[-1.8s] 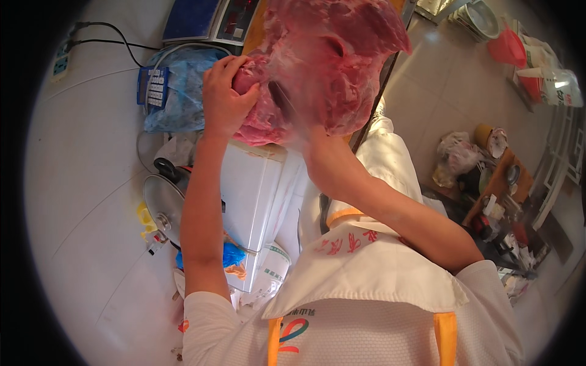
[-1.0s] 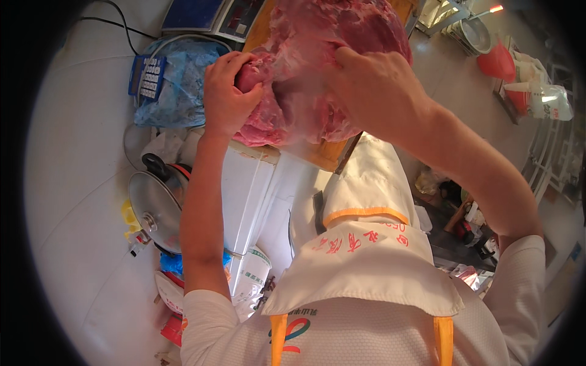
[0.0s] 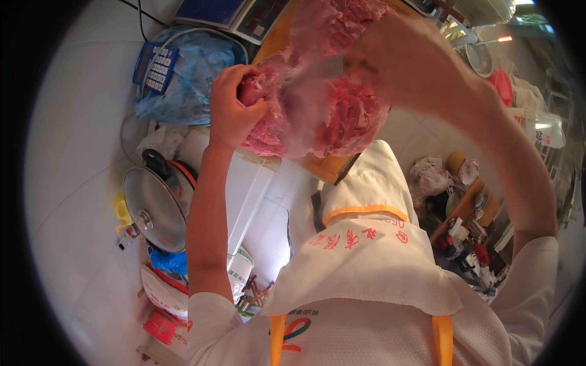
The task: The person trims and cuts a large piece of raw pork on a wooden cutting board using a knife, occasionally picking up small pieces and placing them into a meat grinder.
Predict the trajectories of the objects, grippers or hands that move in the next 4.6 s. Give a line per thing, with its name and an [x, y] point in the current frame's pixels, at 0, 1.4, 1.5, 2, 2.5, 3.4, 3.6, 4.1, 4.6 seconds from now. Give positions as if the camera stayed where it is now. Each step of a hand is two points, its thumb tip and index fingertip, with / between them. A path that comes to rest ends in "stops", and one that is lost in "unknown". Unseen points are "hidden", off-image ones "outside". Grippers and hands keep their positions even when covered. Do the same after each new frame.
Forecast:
butcher knife with wooden handle: [330, 67] [340, 57] [336, 67] [324, 65] [322, 57] [322, 41] [338, 28] [312, 129] [320, 131]
left hand: [256, 100]/[255, 72] [254, 102]/[246, 78] [256, 101]/[248, 76] [273, 77]/[276, 58] [265, 75]/[262, 63] [263, 78]/[255, 65] [261, 82]/[246, 71] [264, 82]/[245, 74] [262, 83]/[242, 74]
right hand: [370, 74]/[369, 68] [375, 60]/[377, 60] [368, 70]/[368, 68] [357, 74]/[357, 74] [359, 55]/[360, 52] [358, 34]/[370, 27] [357, 38]/[370, 54] [321, 147]/[336, 160] [323, 133]/[341, 144]

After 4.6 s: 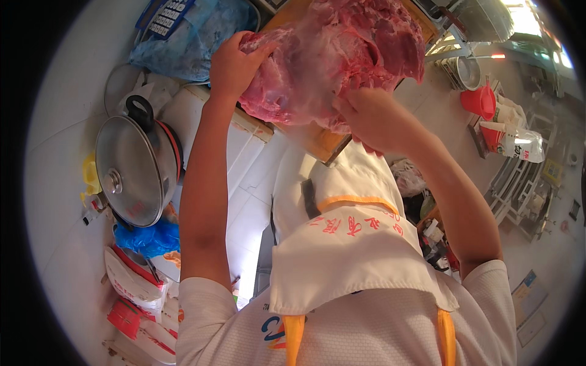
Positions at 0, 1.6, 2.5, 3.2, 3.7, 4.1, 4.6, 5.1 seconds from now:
butcher knife with wooden handle: [331, 97] [342, 141] [336, 140] [334, 153] [343, 94] [319, 77] [320, 79] [314, 121]
large piece of raw pork: [331, 59] [322, 69] [323, 63] [322, 62] [332, 55] [333, 54] [336, 54] [335, 60]
left hand: [272, 46]/[251, 37] [295, 109]/[278, 102] [280, 109]/[268, 106] [279, 115]/[266, 110] [286, 41]/[270, 30] [283, 46]/[269, 42] [284, 46]/[273, 48] [277, 46]/[269, 41]
right hand: [336, 98]/[350, 113] [365, 167]/[366, 163] [347, 167]/[355, 163] [350, 180]/[358, 179] [352, 129]/[354, 129] [315, 96]/[325, 99] [315, 112]/[324, 114] [324, 146]/[329, 144]

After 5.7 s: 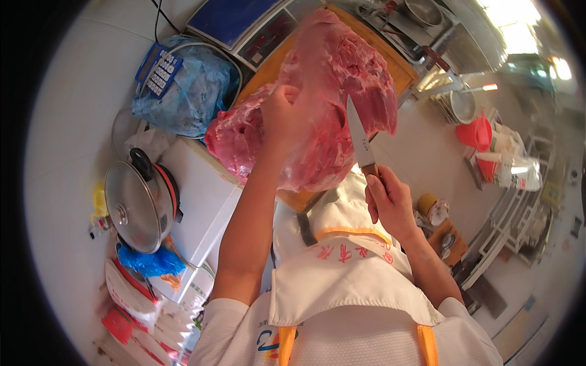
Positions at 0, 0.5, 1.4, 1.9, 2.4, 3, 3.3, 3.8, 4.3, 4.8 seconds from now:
butcher knife with wooden handle: [361, 142] [386, 105] [330, 102] [326, 109] [325, 112] [341, 95] [323, 111] [321, 136] [321, 131] [317, 129]
small pork trimming: hidden hidden hidden hidden hidden hidden [288, 100] [279, 117] [279, 135] [278, 141]
left hand: [311, 99]/[303, 97] [305, 93]/[293, 93] [287, 85]/[293, 94] [293, 92]/[294, 101] [289, 105]/[291, 114] [291, 109]/[286, 105] [296, 112]/[288, 114] [290, 124]/[283, 130] [286, 140]/[282, 146] [280, 146]/[279, 149]
right hand: [371, 178]/[365, 177] [407, 134]/[397, 137] [343, 115]/[345, 119] [336, 118]/[339, 125] [341, 126]/[345, 131] [362, 114]/[360, 122] [343, 126]/[341, 127] [342, 151]/[340, 147] [348, 148]/[345, 145] [346, 140]/[344, 139]

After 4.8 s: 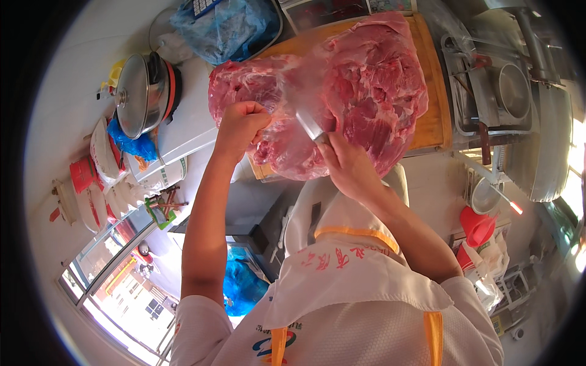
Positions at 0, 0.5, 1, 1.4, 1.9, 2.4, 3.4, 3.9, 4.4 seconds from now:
butcher knife with wooden handle: [309, 124] [313, 152] [312, 137] [337, 119] [352, 118] [345, 129] [344, 125] [328, 126] [321, 141]
small pork trimming: [268, 113] [264, 129] [261, 148] hidden hidden hidden [301, 119] [298, 121] [280, 125]
left hand: [267, 119]/[264, 121] [258, 132]/[257, 135] [256, 154]/[257, 154] [263, 127]/[266, 112] [302, 122]/[299, 115] [305, 117]/[295, 98] [305, 124]/[301, 115] [308, 129]/[300, 132] [281, 125]/[277, 131]
right hand: [327, 153]/[329, 150] [332, 169]/[333, 165] [334, 157]/[334, 150] [356, 148]/[353, 153] [369, 152]/[363, 157] [356, 163]/[350, 156] [357, 156]/[352, 160] [340, 157]/[339, 155] [334, 169]/[333, 163]

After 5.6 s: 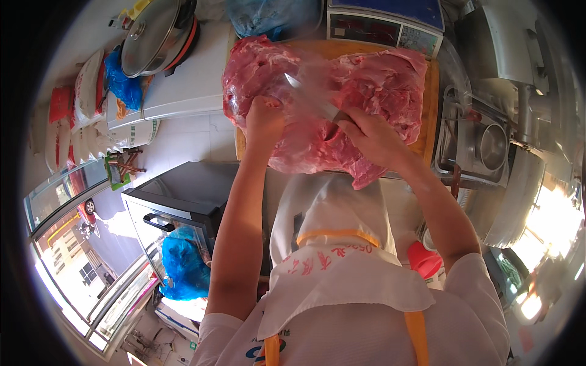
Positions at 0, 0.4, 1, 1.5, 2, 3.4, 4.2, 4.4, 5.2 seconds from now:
butcher knife with wooden handle: [319, 102] [313, 100] [319, 103] [322, 111] [322, 125] [354, 145] [356, 164] [350, 170] [285, 168]
small pork trimming: [273, 105] [275, 115] [279, 129] [263, 131] [248, 128] hidden hidden [285, 128] [283, 122]
left hand: [277, 106]/[276, 106] [274, 117]/[277, 117] [277, 134]/[281, 131] [264, 139]/[268, 135] [247, 134]/[253, 138] [285, 124]/[290, 116] [289, 134]/[300, 130] [287, 134]/[295, 128] [280, 133]/[286, 127]
right hand: [342, 124]/[341, 118] [339, 118]/[337, 113] [353, 117]/[357, 115] [352, 120]/[354, 118] [351, 134]/[354, 131] [361, 181]/[356, 185] [353, 194]/[343, 195] [341, 200]/[332, 200] [278, 190]/[275, 196]

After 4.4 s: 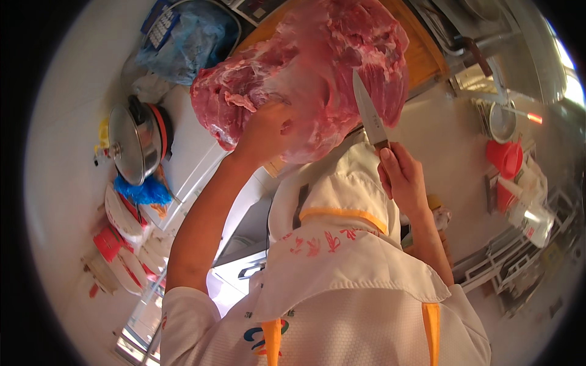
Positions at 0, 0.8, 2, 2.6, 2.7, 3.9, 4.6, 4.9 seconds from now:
butcher knife with wooden handle: [371, 117] [314, 159] [332, 149] [305, 161] [304, 167] [303, 165] [308, 152] [295, 146]
small pork trimming: [286, 126] [278, 123] [288, 118] [280, 122] [280, 125] [245, 147] [273, 120] [270, 117]
left hand: [292, 129]/[294, 119] [284, 134]/[284, 125] [290, 122]/[297, 108] [284, 132]/[280, 127] [283, 135]/[278, 129] [258, 150]/[256, 144] [277, 129]/[276, 119] [274, 125]/[271, 120]
right hand: [384, 150]/[377, 156] [320, 183]/[324, 190] [334, 179]/[331, 192] [309, 184]/[314, 184] [309, 188]/[315, 186] [308, 192]/[313, 192] [310, 179]/[315, 179] [298, 175]/[305, 178]

